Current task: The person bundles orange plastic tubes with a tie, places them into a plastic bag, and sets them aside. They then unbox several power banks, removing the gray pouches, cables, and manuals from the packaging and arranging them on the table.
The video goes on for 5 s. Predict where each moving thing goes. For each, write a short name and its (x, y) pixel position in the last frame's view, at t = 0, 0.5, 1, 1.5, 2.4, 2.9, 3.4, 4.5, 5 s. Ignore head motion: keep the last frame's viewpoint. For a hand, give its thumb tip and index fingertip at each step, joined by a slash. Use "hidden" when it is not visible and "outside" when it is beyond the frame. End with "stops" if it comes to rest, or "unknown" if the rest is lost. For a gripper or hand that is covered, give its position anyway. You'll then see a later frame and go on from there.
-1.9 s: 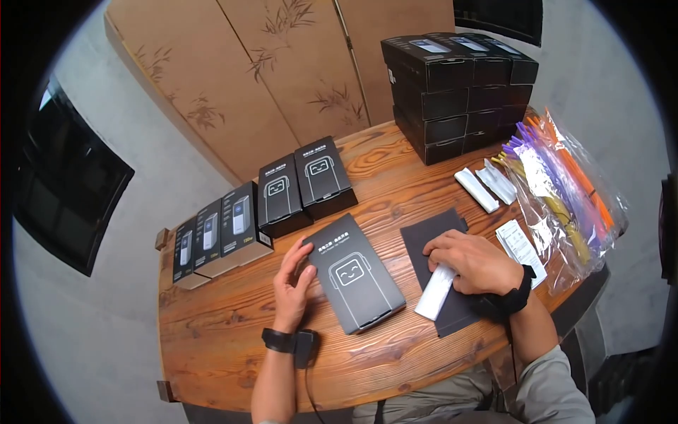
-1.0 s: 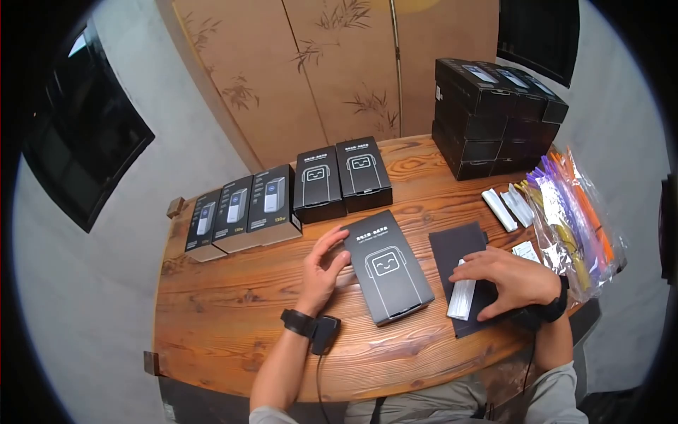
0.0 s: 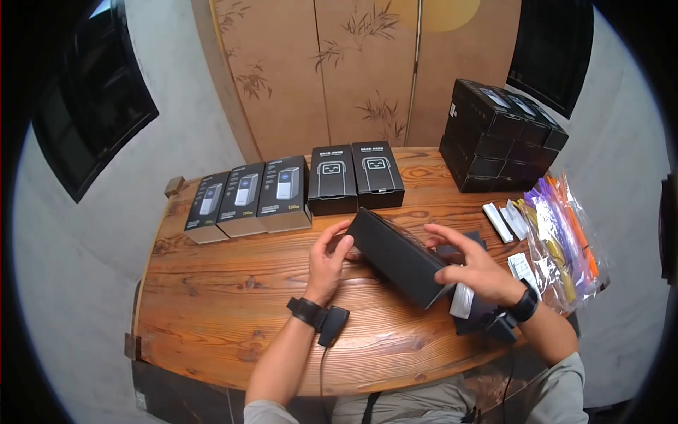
black inner box with smiley drawing: (400, 258) (453, 178) (427, 185) (417, 172) stops
small white wrapped packet: (463, 297) (463, 297) (463, 297) (463, 297) (446, 303) (458, 222) (495, 224) (490, 230) (490, 230)
gray drawstring pouch: (476, 304) (476, 304) (476, 304) (476, 304) (456, 279) (430, 295) (430, 295) (429, 304) (427, 296)
left hand: (350, 237)/(350, 222) (356, 241)/(360, 233) (359, 242)/(363, 236) (361, 243)/(365, 238) (362, 245)/(367, 241) (362, 245)/(367, 242) (363, 246)/(367, 243) (369, 252)/(372, 247) (386, 266)/(385, 244)
right hand: (439, 279)/(427, 230) (477, 199)/(474, 173) (432, 216)/(440, 179) (429, 198)/(428, 172) (454, 308)/(442, 295) (465, 239)/(462, 234) (496, 233)/(503, 223) (434, 284)/(432, 247) (435, 275)/(431, 237)

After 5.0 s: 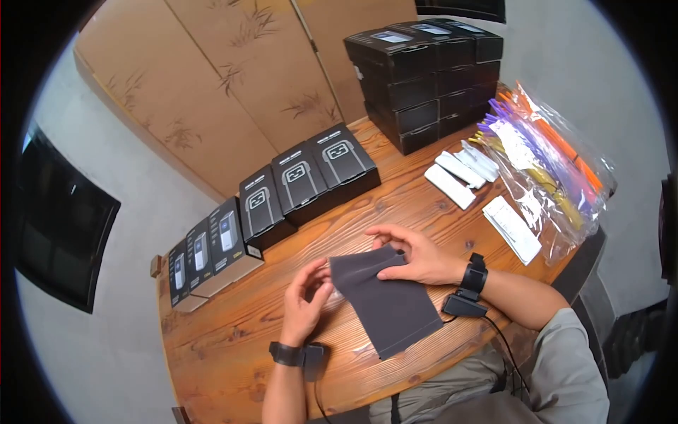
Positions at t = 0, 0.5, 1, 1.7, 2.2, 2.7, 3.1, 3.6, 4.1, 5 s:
gray drawstring pouch: (386, 300) (375, 298) (372, 290) (366, 298) (370, 298) (371, 295) (373, 294) (382, 294) (383, 295) (371, 289)
left hand: (331, 283)/(324, 259) (338, 286)/(311, 252) (341, 287)/(311, 250) (339, 287)/(310, 250) (338, 288)/(312, 250) (341, 287)/(317, 252) (341, 288)/(319, 253) (343, 289)/(328, 257) (342, 289)/(327, 258) (327, 278)/(315, 255)
right hand: (383, 277)/(366, 234) (383, 272)/(378, 215) (385, 260)/(378, 217) (382, 258)/(374, 244) (383, 255)/(378, 251) (386, 245)/(382, 250) (387, 244)/(391, 251) (388, 241)/(387, 244) (388, 243)/(393, 247) (393, 228)/(388, 218)

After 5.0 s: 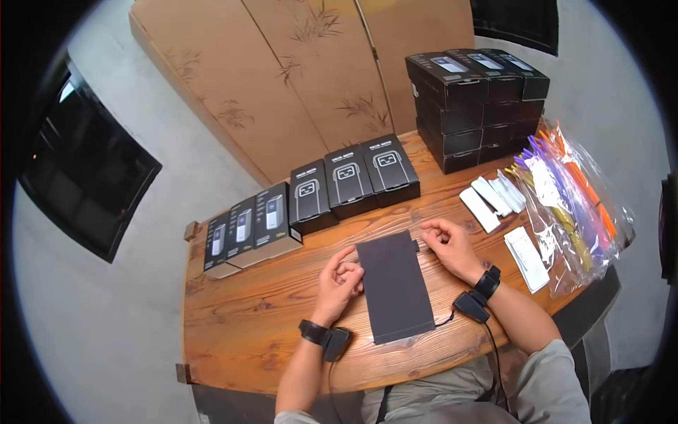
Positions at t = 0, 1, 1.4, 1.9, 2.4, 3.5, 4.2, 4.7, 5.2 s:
gray drawstring pouch: (395, 286) (396, 284) (390, 283) (335, 303) hidden (268, 325) stops
left hand: (360, 270)/(353, 247) (386, 285)/(379, 255) (411, 318)/(409, 277) (355, 337)/(349, 297) unknown
right hand: (424, 237)/(421, 228) (425, 236)/(422, 235) (426, 240)/(423, 238) (427, 241)/(425, 239) (425, 242)/(423, 240) (425, 243)/(426, 242) (423, 242)/(423, 240) (439, 216)/(437, 211) (468, 110)/(465, 74)

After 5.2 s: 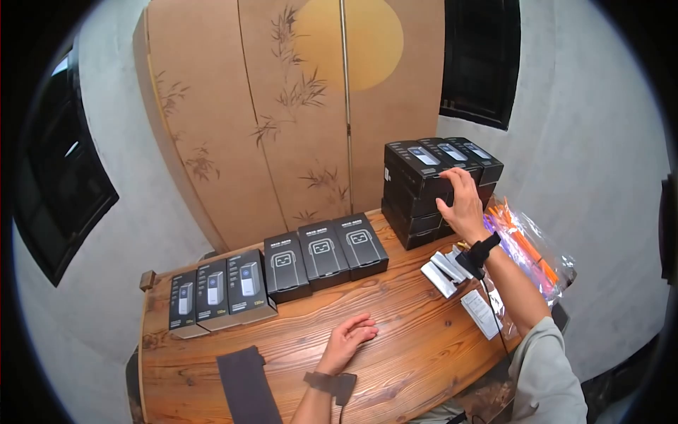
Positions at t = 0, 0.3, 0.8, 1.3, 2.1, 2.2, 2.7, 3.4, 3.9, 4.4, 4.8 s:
black power bank packaging sleeve: (418, 163) (418, 163) (419, 165) (421, 228) (374, 336) (372, 336) (375, 341) (372, 341) (364, 335) (353, 332) (352, 330)
left hand: (367, 328)/(369, 316) (369, 329)/(369, 315) (369, 330)/(370, 315) (354, 320)/(358, 307) (317, 315)/(333, 304) (317, 315)/(333, 304) (334, 315)/(339, 308) (340, 314)/(341, 309) (324, 311)/(325, 306) (318, 311)/(315, 300) (318, 314)/(307, 301)
right hand: (442, 202)/(445, 173) (430, 203)/(430, 164) (427, 199)/(425, 170) (443, 276)/(443, 254) (403, 383)/(387, 385) (402, 386)/(388, 384) outside (417, 365)/(399, 340) (406, 358)/(387, 314) (395, 354)/(378, 315) (396, 350)/(380, 317)

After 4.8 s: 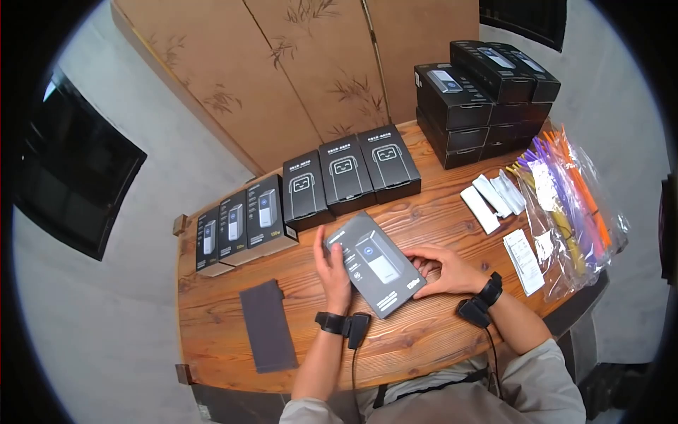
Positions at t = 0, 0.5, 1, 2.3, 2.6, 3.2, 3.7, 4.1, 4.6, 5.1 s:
black inner box with smiley drawing: hidden hidden hidden hidden hidden hidden (408, 309) (412, 307) (417, 289) (416, 285)
left hand: (332, 247)/(322, 232) (475, 416)/(478, 416) (478, 418)/(475, 421) (473, 417)/(473, 418) (375, 344)/(390, 352) (330, 250)/(328, 238) (320, 252)/(322, 252) (310, 252)/(316, 257) (311, 250)/(319, 251) (307, 253)/(312, 257)
right hand: (417, 296)/(403, 254) (416, 294)/(404, 258) (418, 295)/(405, 257) (419, 294)/(407, 258) (419, 293)/(409, 256) (420, 293)/(409, 256) (420, 295)/(404, 256) (418, 288)/(404, 252) (421, 282)/(405, 243) (418, 273)/(409, 240)

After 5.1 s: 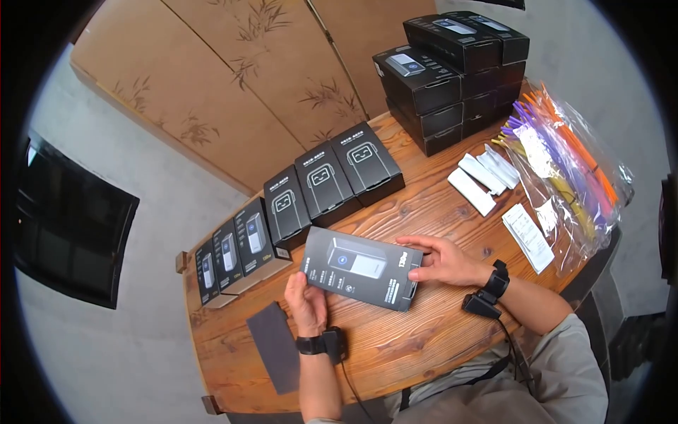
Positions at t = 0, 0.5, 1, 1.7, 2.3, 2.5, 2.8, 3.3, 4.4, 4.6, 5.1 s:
black power bank packaging sleeve: (358, 267) (353, 272) (350, 276) (352, 263) (334, 268) (334, 273) (341, 275) (333, 277) (329, 295) (335, 294) (339, 286)
black inner box with smiley drawing: (413, 286) (407, 289) (401, 294) (414, 272) (410, 279) (410, 287) (419, 297) (428, 305) (417, 298) stops
left hand: (297, 272)/(303, 276) (294, 272)/(300, 277) (291, 272)/(299, 274) (294, 281)/(301, 268) (279, 278)/(290, 267) (278, 278)/(290, 266) (280, 278)/(293, 267) (275, 279)/(288, 268) (274, 275)/(302, 265) (278, 275)/(300, 264) (289, 274)/(301, 267)
right hand: (412, 275)/(399, 240) (415, 265)/(404, 249) (416, 266)/(406, 252) (417, 256)/(407, 243) (431, 271)/(413, 249) (432, 278)/(413, 254) (430, 285)/(411, 254) (462, 297)/(426, 269) (446, 282)/(433, 265) (442, 276)/(431, 258) (440, 273)/(429, 256)

